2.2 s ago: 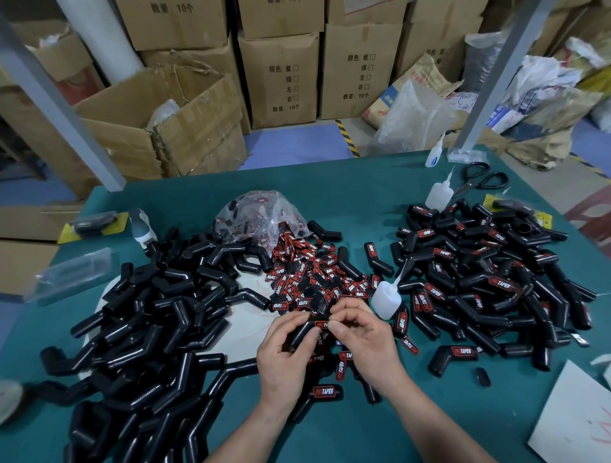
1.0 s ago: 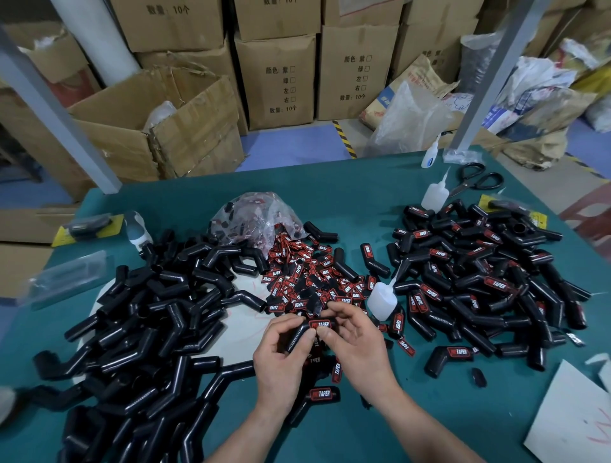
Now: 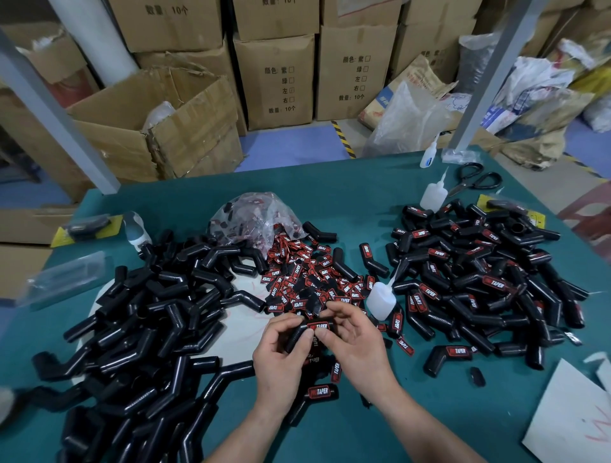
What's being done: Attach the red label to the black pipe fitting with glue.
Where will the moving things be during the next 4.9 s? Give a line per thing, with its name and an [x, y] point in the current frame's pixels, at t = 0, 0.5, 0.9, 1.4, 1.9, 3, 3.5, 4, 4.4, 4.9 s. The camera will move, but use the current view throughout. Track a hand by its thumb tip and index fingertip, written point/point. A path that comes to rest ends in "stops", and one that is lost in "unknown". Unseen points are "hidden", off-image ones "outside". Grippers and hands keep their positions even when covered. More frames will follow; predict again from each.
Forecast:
right hand: [317, 331]/[326, 304] [319, 331]/[325, 310] [320, 331]/[326, 310] [321, 332]/[326, 311] [320, 331]/[325, 310] [318, 328]/[325, 306] [317, 331]/[320, 311] [320, 330]/[312, 319] stops

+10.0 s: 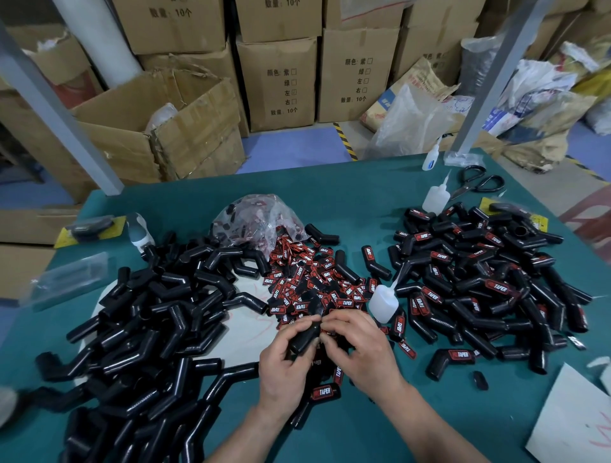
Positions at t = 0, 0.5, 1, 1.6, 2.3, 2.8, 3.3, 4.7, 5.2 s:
black pipe fitting with red label: [307, 335] [306, 333] [307, 332] [304, 323] stops
left hand: [314, 337]/[310, 319] [316, 337]/[311, 315] [315, 337]/[312, 316] [314, 336]/[300, 310] [317, 338]/[302, 305] stops

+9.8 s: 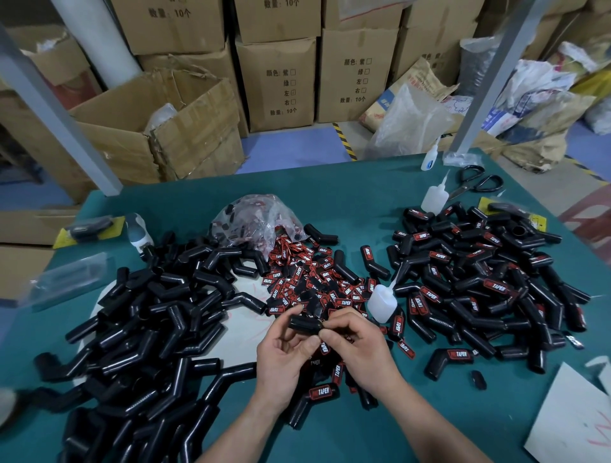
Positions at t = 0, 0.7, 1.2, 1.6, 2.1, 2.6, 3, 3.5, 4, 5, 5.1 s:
left hand: [319, 338]/[302, 308] [310, 337]/[299, 327] [305, 335]/[295, 328] [309, 338]/[298, 330] [305, 336]/[305, 330] [311, 337]/[306, 319] [307, 339]/[306, 323] [310, 339]/[309, 322] [306, 340]/[307, 324] [304, 333]/[303, 317] [305, 333]/[302, 316]
right hand: [322, 329]/[322, 325] [320, 334]/[319, 321] [318, 337]/[317, 320] [323, 336]/[321, 321] [326, 330]/[324, 319] [319, 335]/[312, 326] [319, 334]/[316, 323] [318, 335]/[318, 323] [318, 334]/[317, 325] [317, 333]/[320, 308] [318, 332]/[321, 307]

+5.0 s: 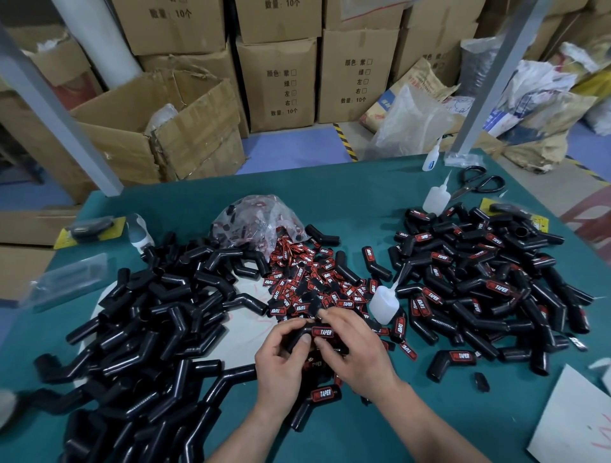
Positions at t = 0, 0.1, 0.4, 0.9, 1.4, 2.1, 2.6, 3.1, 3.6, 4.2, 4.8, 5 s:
left hand: [306, 335]/[305, 319] [307, 335]/[304, 317] [308, 333]/[309, 321] [310, 335]/[314, 325] [309, 332]/[315, 324] [309, 334]/[314, 321] [311, 332]/[315, 323] [314, 336]/[317, 329] [313, 335]/[319, 327] [309, 339]/[305, 318] stops
right hand: [319, 334]/[322, 309] [320, 334]/[323, 308] [320, 336]/[321, 313] [327, 329]/[322, 322] [332, 323]/[322, 314] [338, 325]/[324, 312] [326, 329]/[322, 321] [324, 332]/[320, 324] [325, 335]/[322, 326] [322, 341]/[311, 330] stops

